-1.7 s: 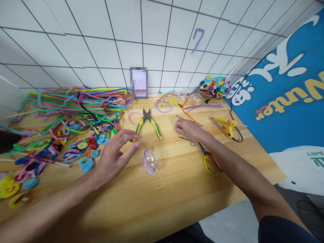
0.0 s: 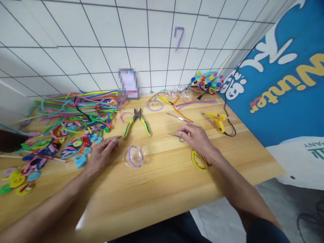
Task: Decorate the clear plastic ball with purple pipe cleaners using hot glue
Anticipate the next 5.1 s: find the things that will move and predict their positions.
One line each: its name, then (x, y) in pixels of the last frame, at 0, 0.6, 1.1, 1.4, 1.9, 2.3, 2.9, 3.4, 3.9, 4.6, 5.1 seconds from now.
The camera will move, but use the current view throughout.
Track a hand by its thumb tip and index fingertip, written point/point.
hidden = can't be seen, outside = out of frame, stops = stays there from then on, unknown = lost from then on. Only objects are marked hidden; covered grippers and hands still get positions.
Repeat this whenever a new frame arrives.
clear plastic ball with purple band: (134, 157) (134, 157) (134, 157) (134, 157) (134, 157) (134, 157) (134, 157) (134, 157) (137, 156) (144, 148) (144, 148)
left hand: (119, 139)/(120, 139) (120, 139)/(110, 141) (117, 142)/(111, 141) (115, 141)/(109, 142) (115, 141)/(111, 141) (116, 140)/(111, 141) (103, 160)/(101, 163) (122, 174)/(119, 152) (141, 171)/(132, 144) (148, 161)/(140, 135) (148, 160)/(143, 139)
right hand: (180, 133)/(178, 134) (175, 135)/(174, 137) (181, 131)/(179, 133) (188, 125)/(186, 126) (186, 127)/(185, 127) (183, 129)/(181, 130) (181, 129)/(180, 130) (168, 137)/(168, 139) (167, 132)/(164, 126) (149, 147)/(150, 142) (149, 145)/(150, 146)

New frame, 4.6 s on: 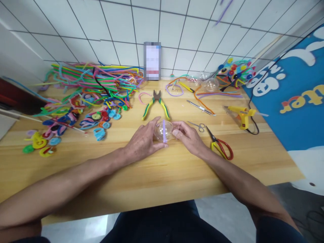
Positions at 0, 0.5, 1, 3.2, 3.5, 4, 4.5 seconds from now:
long purple pipe cleaner: (220, 95) (220, 95) (220, 95) hidden (241, 69) (182, 89) (179, 95)
left hand: (165, 145)/(161, 118) (167, 144)/(164, 122) (165, 143)/(163, 122) (168, 145)/(166, 124) (168, 145)/(166, 124) (171, 145)/(168, 124) (166, 143)/(165, 120)

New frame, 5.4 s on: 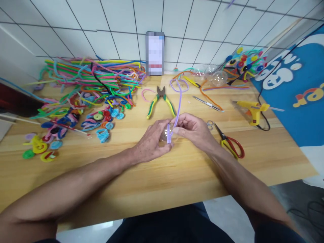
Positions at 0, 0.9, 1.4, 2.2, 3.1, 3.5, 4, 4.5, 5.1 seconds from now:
long purple pipe cleaner: (180, 98) (187, 93) (199, 95) (212, 96) (175, 102) (176, 105) stops
left hand: (171, 144)/(175, 122) (171, 144)/(176, 122) (172, 145)/(176, 123) (171, 138)/(175, 124) (169, 136)/(171, 124) (169, 136)/(172, 125) stops
right hand: (169, 132)/(173, 126) (167, 129)/(174, 127) (168, 129)/(175, 129) (169, 130)/(174, 129) (202, 90)/(207, 82) (184, 114)/(185, 111) (200, 95)/(205, 90) (188, 112)/(188, 109) (170, 133)/(171, 127)

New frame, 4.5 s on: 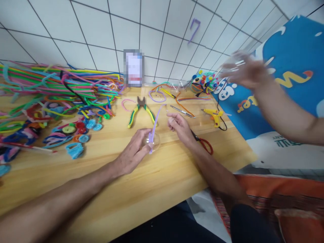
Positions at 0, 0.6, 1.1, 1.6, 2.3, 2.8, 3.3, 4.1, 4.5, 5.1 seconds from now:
long purple pipe cleaner: (158, 113) (157, 114) (154, 114) (157, 113) (163, 108) stops
yellow hot glue gun: (214, 115) (214, 115) (214, 115) (214, 115) (214, 115) (215, 115) (214, 108) (179, 130) stops
left hand: (152, 143)/(153, 132) (153, 143)/(157, 131) (154, 145)/(158, 131) (154, 145)/(157, 130) (156, 153)/(157, 131) (154, 152)/(155, 132) (155, 151)/(154, 129) stops
right hand: (167, 119)/(167, 116) (152, 139)/(153, 133) (151, 139)/(152, 134) (151, 138)/(152, 132) (157, 128)/(159, 125) (207, 128)/(211, 128) (209, 112)/(209, 114) (176, 133)/(175, 129) stops

